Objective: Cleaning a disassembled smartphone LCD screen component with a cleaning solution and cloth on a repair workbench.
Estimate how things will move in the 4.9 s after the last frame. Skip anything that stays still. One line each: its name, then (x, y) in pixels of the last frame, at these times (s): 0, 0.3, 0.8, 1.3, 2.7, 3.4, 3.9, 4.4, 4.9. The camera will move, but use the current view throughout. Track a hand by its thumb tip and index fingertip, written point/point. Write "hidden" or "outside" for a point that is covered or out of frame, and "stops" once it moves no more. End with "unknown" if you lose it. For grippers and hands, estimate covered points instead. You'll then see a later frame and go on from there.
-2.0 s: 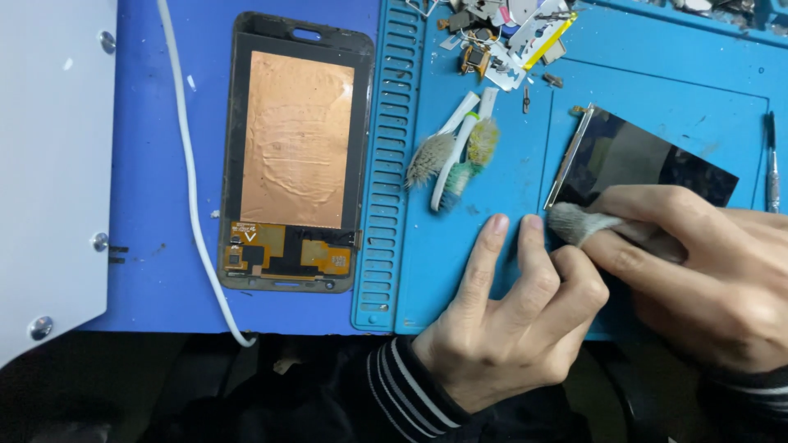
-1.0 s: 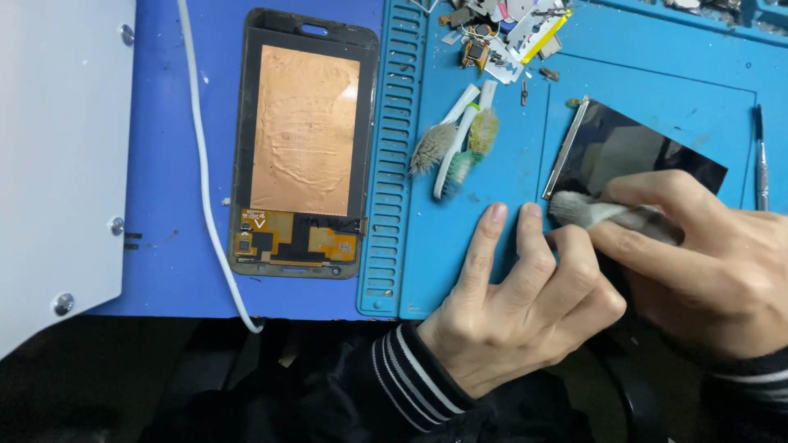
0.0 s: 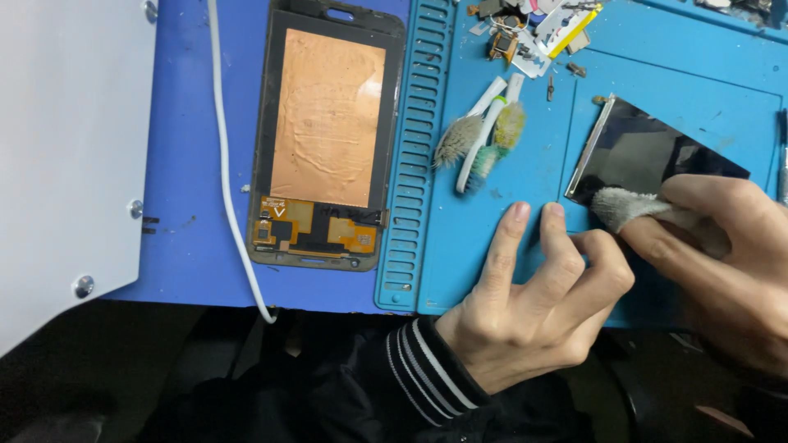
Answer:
grey cleaning rag: (640, 209) (624, 203) (618, 189) (616, 190) (620, 193) (646, 183) (644, 183) (631, 194) (613, 207)
left hand: (580, 242)/(579, 239) (579, 240)/(578, 234) (577, 237)/(579, 232) (575, 240)/(569, 235) (576, 243)/(574, 243) (580, 240)/(594, 221) (583, 241)/(597, 222) (576, 247)/(578, 242) (579, 246)/(581, 241)
right hand: (651, 246)/(627, 227) (640, 238)/(619, 221) (629, 226)/(602, 200) (633, 213)/(603, 205) (630, 233)/(596, 201) (674, 229)/(627, 194) (664, 222)/(622, 194) (663, 239)/(617, 203) (664, 261)/(603, 219)

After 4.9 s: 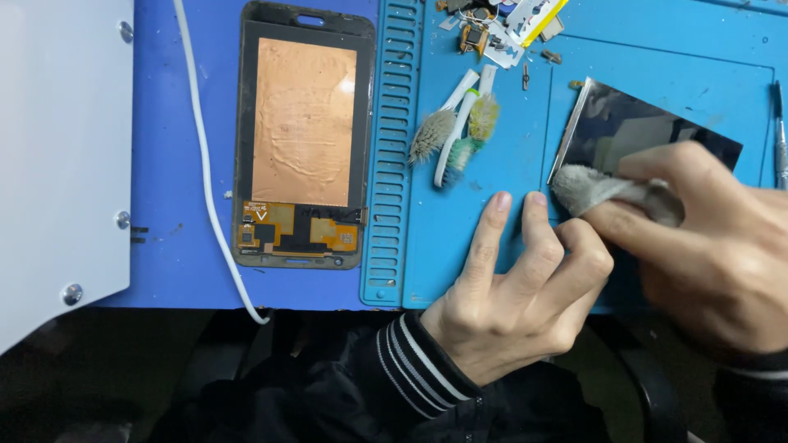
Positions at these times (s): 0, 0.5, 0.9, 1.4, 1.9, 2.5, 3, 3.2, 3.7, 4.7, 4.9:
grey cleaning rag: (603, 191) (605, 198) (646, 219) (636, 221) (622, 214) (632, 211) (632, 189) (660, 197) (648, 202) (641, 195) (640, 198)
left hand: (567, 231)/(569, 226) (572, 233)/(573, 230) (573, 241)/(596, 256) (585, 254)/(587, 270) (587, 250)/(581, 263) stops
right hand: (658, 243)/(593, 203) (653, 261)/(603, 216) (708, 290)/(636, 223) (665, 240)/(630, 213) (659, 240)/(614, 204) (684, 268)/(623, 213) (678, 227)/(617, 178) (711, 271)/(644, 208) (702, 274)/(644, 209) (693, 255)/(626, 191) (693, 263)/(617, 197)

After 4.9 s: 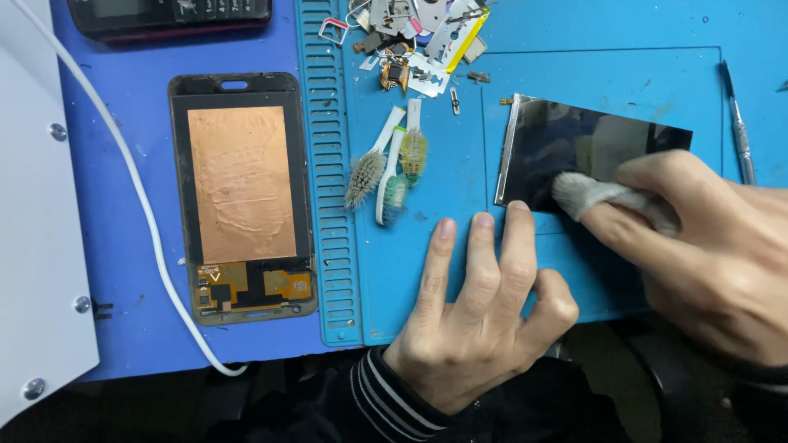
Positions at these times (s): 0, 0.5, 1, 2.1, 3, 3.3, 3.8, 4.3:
grey cleaning rag: (601, 194) (603, 192) (605, 196) (592, 161) (779, 223) outside outside outside
left hand: (542, 253)/(534, 274) (541, 253)/(534, 274) (541, 252)/(533, 270) (540, 254)/(535, 274) (536, 274)/(549, 281) (537, 274)/(549, 275) (594, 343)/(541, 269) (536, 300)/(505, 252)
right hand: (665, 254)/(576, 197) (663, 253)/(578, 199) (645, 254)/(586, 213) (651, 225)/(576, 161) (747, 247)/outside (787, 285)/outside outside outside

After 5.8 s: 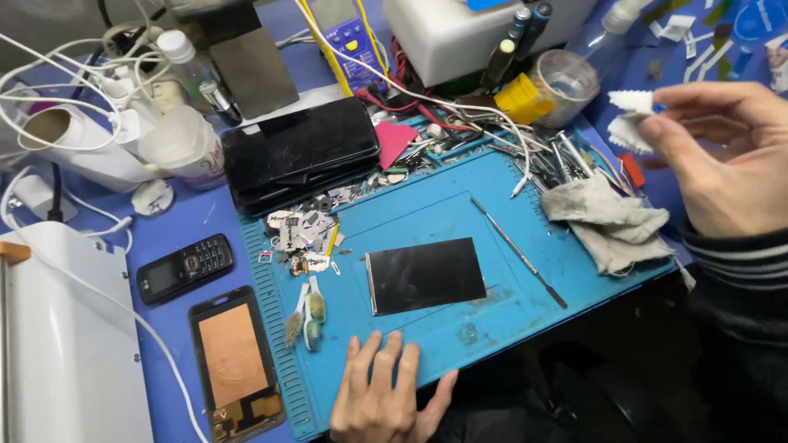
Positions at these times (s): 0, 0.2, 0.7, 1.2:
small white wipe with zigzag edges: (632, 121) (595, 197) (502, 384) (505, 395)
left hand: (449, 373)/(413, 346) (441, 366)/(417, 346) (490, 412)/(485, 384) (505, 439)/(487, 386)
right hand: (647, 121)/(671, 97) (616, 198)/(626, 182) (509, 394)/(514, 367) (523, 402)/(522, 390)

